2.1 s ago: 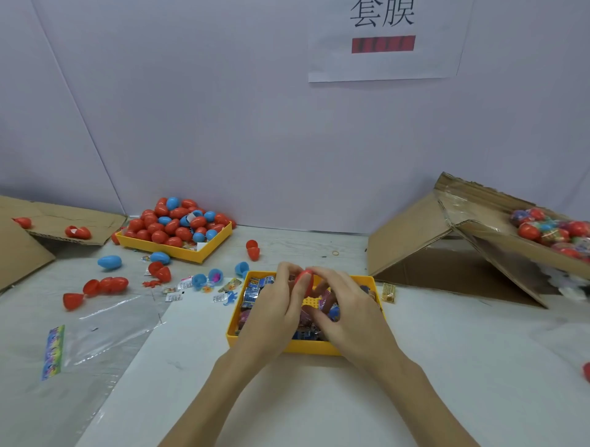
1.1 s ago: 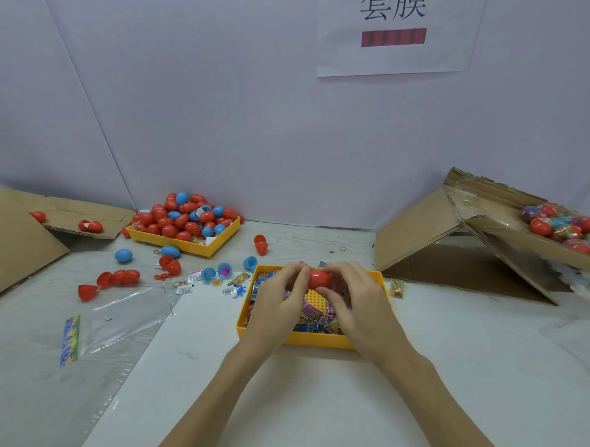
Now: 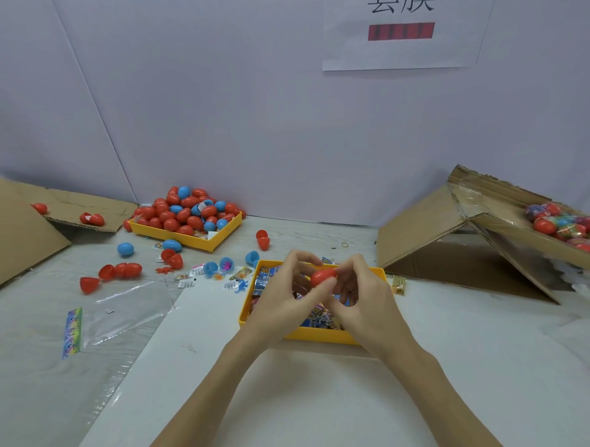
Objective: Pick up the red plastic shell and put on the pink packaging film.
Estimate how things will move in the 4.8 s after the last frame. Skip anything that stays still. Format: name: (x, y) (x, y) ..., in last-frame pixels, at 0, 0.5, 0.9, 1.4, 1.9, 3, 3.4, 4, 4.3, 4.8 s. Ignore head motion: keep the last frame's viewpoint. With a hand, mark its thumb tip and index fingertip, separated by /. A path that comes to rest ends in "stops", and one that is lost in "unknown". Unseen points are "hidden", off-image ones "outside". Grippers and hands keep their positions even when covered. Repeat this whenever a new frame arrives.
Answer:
red plastic egg shell: (323, 277) (320, 278) (298, 269) (289, 269) (297, 273) (294, 284) (333, 321) (328, 288) (315, 273) (311, 275)
pink packaging film sleeve: hidden hidden (308, 304) (310, 302) (328, 287) (324, 280) (340, 280) (351, 276) (345, 275) (342, 273)
left hand: (332, 276)/(323, 263) (313, 263)/(325, 270) (311, 271)/(303, 249) (292, 258)/(292, 254) (314, 270)/(304, 261) (322, 283)/(319, 268) (311, 279)/(317, 270) (331, 282)/(335, 279) (325, 285)/(322, 261) (328, 279)/(326, 245)
right hand: (316, 291)/(334, 280) (319, 285)/(321, 270) (325, 301)/(325, 291) (309, 298)/(315, 298) (333, 283)/(323, 287) (331, 280)/(326, 279) (345, 268)/(341, 276) (358, 264)/(353, 268) (350, 266)/(346, 265) (350, 260)/(342, 264)

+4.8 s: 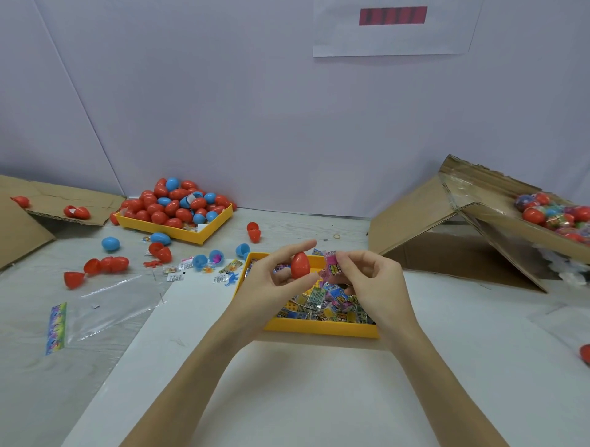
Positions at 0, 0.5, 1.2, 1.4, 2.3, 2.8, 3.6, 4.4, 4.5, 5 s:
red plastic egg shell: (301, 266) (311, 264) (307, 261) (305, 258) (311, 261) (313, 263) (313, 263) (309, 260) (308, 260) (310, 266)
pink packaging film sleeve: (333, 265) (330, 264) (319, 257) (317, 253) (322, 254) (324, 252) (327, 261) (320, 255) (323, 254) (317, 259)
left hand: (318, 270)/(316, 236) (312, 264)/(312, 252) (312, 264)/(310, 247) (310, 258)/(310, 245) (314, 260)/(313, 239) (319, 263)/(316, 242) (317, 263)/(316, 245) (312, 257)/(312, 243) (310, 257)/(311, 243) (301, 251)/(314, 245)
right hand: (340, 251)/(333, 255) (338, 252)/(329, 260) (320, 264)/(322, 255) (318, 262)/(320, 249) (326, 254)/(322, 242) (334, 251)/(325, 249) (336, 248)/(325, 256) (329, 251)/(316, 257) (325, 257)/(319, 255) (327, 251)/(315, 259)

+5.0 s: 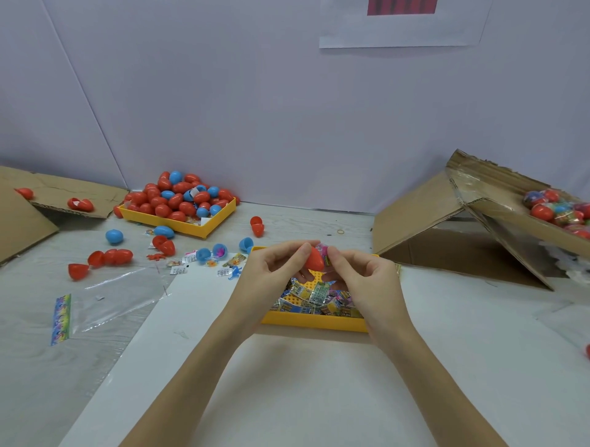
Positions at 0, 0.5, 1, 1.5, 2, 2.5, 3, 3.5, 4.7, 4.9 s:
red plastic egg shell: (314, 260) (305, 256) (304, 257) (307, 250) (316, 247) (312, 250) (315, 248) (314, 248) (317, 248) (320, 251)
left hand: (306, 245)/(319, 239) (298, 240)/(318, 242) (298, 240)/(313, 242) (306, 243)/(310, 226) (320, 261)/(318, 223) (312, 257)/(311, 223) (313, 253)/(306, 219) (310, 253)/(314, 230) (317, 255)/(317, 228) (318, 254)/(327, 233)
right hand: (332, 246)/(320, 254) (330, 250)/(318, 255) (323, 256)/(316, 253) (320, 259)/(321, 247) (325, 255)/(322, 248) (320, 255)/(309, 255) (324, 246)/(312, 252) (320, 246)/(307, 251) (332, 238)/(311, 239) (327, 242)/(312, 248)

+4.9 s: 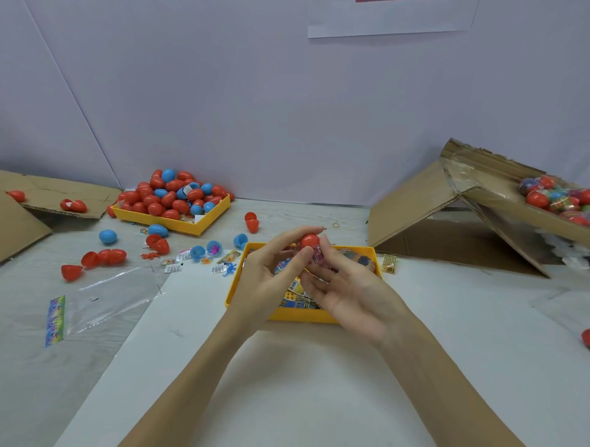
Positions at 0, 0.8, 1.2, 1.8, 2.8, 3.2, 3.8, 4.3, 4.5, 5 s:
red plastic egg shell: (312, 245) (315, 253) (311, 254) (307, 250) (314, 247) (314, 253) (325, 240) hidden hidden hidden
pink packaging film sleeve: (317, 253) (315, 254) (312, 258) (307, 250) (316, 247) (317, 253) (326, 243) hidden hidden hidden
left hand: (309, 248)/(318, 226) (307, 244)/(322, 226) (306, 244)/(320, 235) (298, 238)/(312, 231) (310, 254)/(312, 226) (315, 262)/(311, 237) (301, 248)/(297, 226) (281, 240)/(285, 236) (270, 247)/(273, 244) (200, 204)/(193, 194)
right hand: (318, 236)/(303, 243) (315, 234)/(301, 241) (314, 242)/(297, 249) (310, 248)/(294, 248) (328, 241)/(316, 234) (329, 240)/(311, 239) (335, 234)/(318, 240) (391, 203)/(361, 201) (339, 240)/(320, 251) (323, 252)/(311, 270)

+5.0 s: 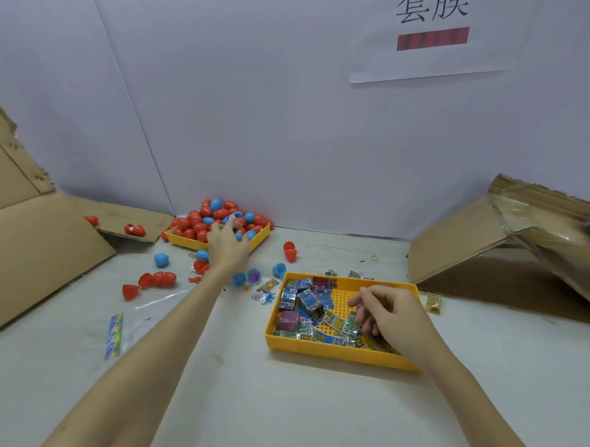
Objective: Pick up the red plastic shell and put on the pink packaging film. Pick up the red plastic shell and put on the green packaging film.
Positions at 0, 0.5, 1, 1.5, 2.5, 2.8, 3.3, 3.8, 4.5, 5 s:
red plastic egg shell: hidden hidden hidden hidden (354, 280) (352, 287) (350, 285) (280, 261) hidden hidden
left hand: (243, 233)/(238, 224) (265, 236)/(263, 231) (248, 241)/(248, 237) (242, 239)/(248, 233) (348, 274)/(356, 267) (352, 286)/(358, 269) (347, 287)/(351, 266) (285, 259)/(280, 246) (238, 240)/(239, 231) (233, 242)/(260, 236)
right hand: (362, 288)/(350, 305) (361, 288)/(350, 306) (362, 289)/(350, 307) (362, 288)/(350, 306) (375, 277)/(361, 268) (366, 285)/(356, 271) (358, 288)/(356, 274) (363, 290)/(354, 280) (366, 293)/(352, 296) (364, 293)/(351, 298)

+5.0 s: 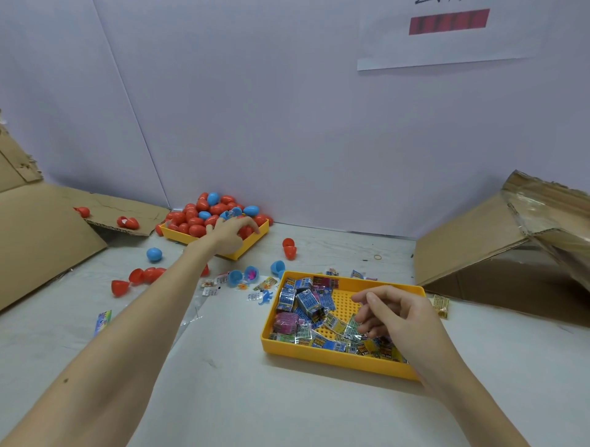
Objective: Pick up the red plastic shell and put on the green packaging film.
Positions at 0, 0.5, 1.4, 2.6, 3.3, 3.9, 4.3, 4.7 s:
red plastic egg shell: hidden hidden hidden (363, 292) (359, 283) (327, 277) (330, 276) (340, 277)
green packaging film sleeve: hidden hidden hidden hidden hidden (358, 327) (357, 331) (358, 300)
left hand: (230, 238)/(258, 232) (239, 229)/(247, 225) (250, 232)/(253, 227) (373, 307)/(370, 270) (362, 295)/(359, 258) (333, 277)/(337, 259) (323, 260)/(337, 259) (337, 275)/(345, 268)
right hand: (369, 296)/(354, 301) (370, 294)/(355, 301) (370, 296)/(356, 302) (367, 287)/(360, 294) (367, 287)/(360, 286) (370, 298)/(363, 294) (356, 322)/(357, 319) (370, 297)/(366, 298)

